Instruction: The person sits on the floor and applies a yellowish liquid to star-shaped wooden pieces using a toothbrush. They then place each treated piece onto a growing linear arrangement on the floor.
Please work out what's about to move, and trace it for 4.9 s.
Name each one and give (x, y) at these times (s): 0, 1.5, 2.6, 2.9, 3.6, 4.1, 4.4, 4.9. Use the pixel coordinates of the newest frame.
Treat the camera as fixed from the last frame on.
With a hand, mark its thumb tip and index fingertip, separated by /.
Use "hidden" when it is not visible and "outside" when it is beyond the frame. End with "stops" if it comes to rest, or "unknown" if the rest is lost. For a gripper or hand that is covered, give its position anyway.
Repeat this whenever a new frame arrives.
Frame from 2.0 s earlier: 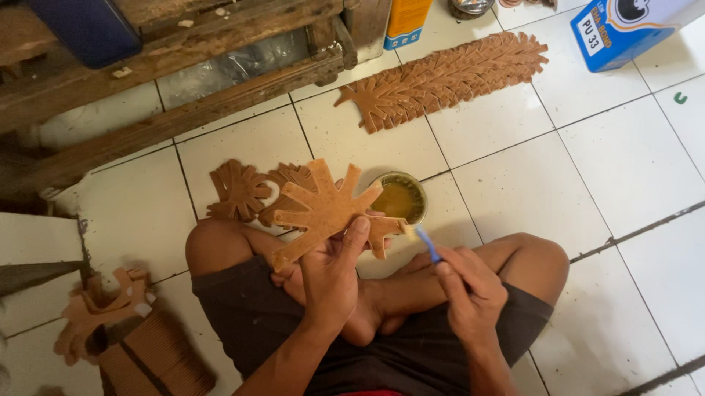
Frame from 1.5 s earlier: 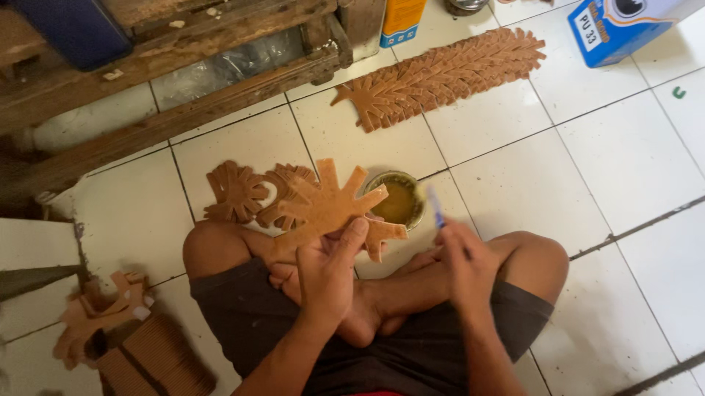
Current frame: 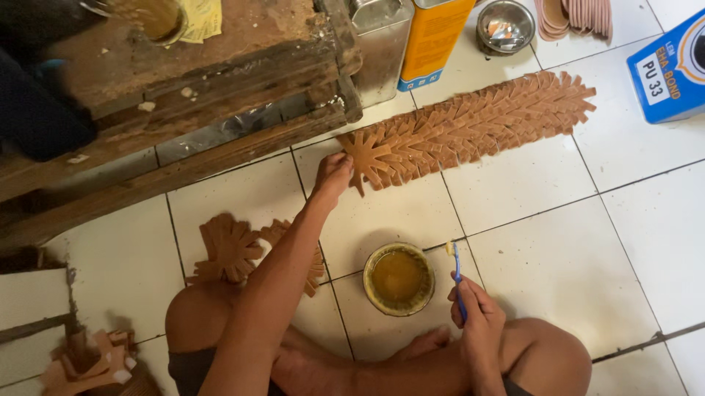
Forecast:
blue toothbrush: (458, 275) (450, 276) (446, 271) (435, 277) (426, 291) (399, 302) (419, 314) (550, 387)
tan star-shaped cutout: (303, 255) (303, 255) (303, 255) (303, 255) (295, 271) (299, 269) (299, 267) (331, 352)
left hand: (353, 152)/(357, 164) (353, 153)/(355, 165) (331, 184)/(328, 173) (246, 243)/(247, 234) (296, 289)/(287, 273) (295, 291)/(295, 280) (298, 295)/(292, 281) (327, 365)/(336, 348)
right hand: (465, 285)/(456, 276) (457, 285)/(447, 277) (454, 287)/(446, 278) (444, 294)/(437, 284) (434, 312)/(430, 300) (408, 315)/(406, 302) (439, 339)/(436, 321) outside/(555, 393)

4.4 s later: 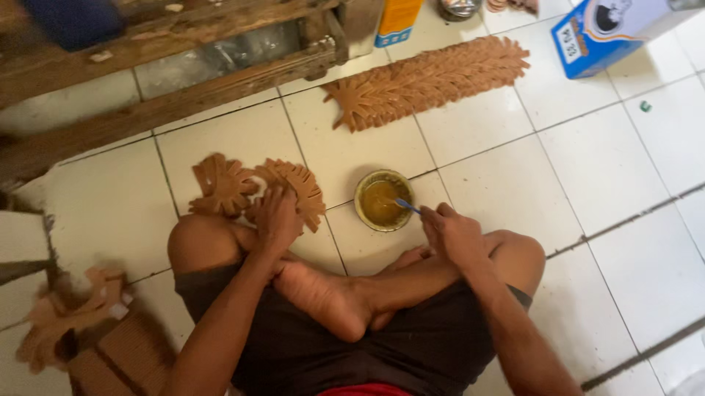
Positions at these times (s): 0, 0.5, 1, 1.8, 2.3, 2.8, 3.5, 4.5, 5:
blue toothbrush: (409, 207) (513, 216) (419, 233) (498, 224) (428, 253) (468, 218) (429, 248) (400, 203) (497, 211)
tan star-shaped cutout: (297, 190) (344, 221) (367, 277) (363, 266) (363, 270) (350, 246) (356, 257) (335, 251) (321, 230)
left hand: (298, 212)/(293, 200) (346, 221)/(351, 214) (380, 264)/(386, 240) (379, 258)/(384, 239) (380, 261)/(386, 243) (367, 259)/(375, 242) (383, 266)/(390, 246) (359, 256)/(368, 237) (346, 238)/(347, 212)
right hand: (427, 222)/(423, 210) (519, 235)/(517, 221) (433, 252)/(430, 232) (501, 240)/(493, 227) (444, 265)/(438, 251) (474, 238)/(465, 222) (446, 262)/(445, 246) (412, 215)/(410, 206) (504, 223)/(504, 211)

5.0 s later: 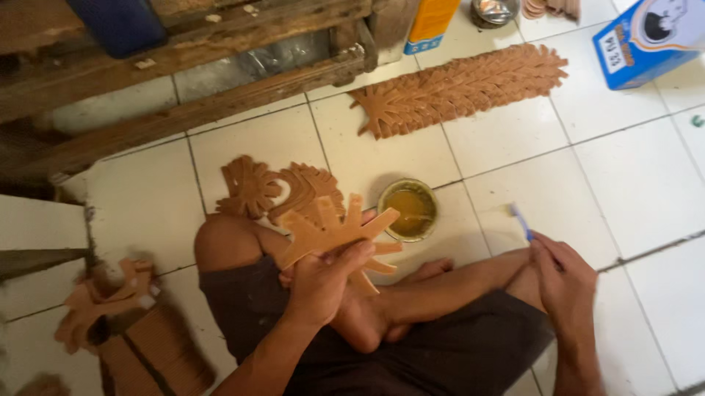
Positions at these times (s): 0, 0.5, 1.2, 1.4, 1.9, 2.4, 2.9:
blue toothbrush: (525, 229) (465, 250) (525, 239) (505, 258) (514, 257) (458, 261) (467, 217)
tan star-shaped cutout: (342, 239) (379, 253) (370, 247) (375, 253) (354, 244) (364, 246) (355, 241)
left hand: (367, 250)/(370, 224) (407, 264)/(413, 229) (394, 257)/(396, 224) (399, 263)/(398, 230) (373, 241)/(375, 215) (387, 250)/(387, 222) (372, 245)/(381, 229)
right hand: (533, 242)/(533, 229) (481, 268)/(479, 251) (523, 249)/(511, 239) (473, 274)/(471, 253) (511, 264)/(494, 253) (463, 281)/(461, 259) (472, 234)/(470, 218)

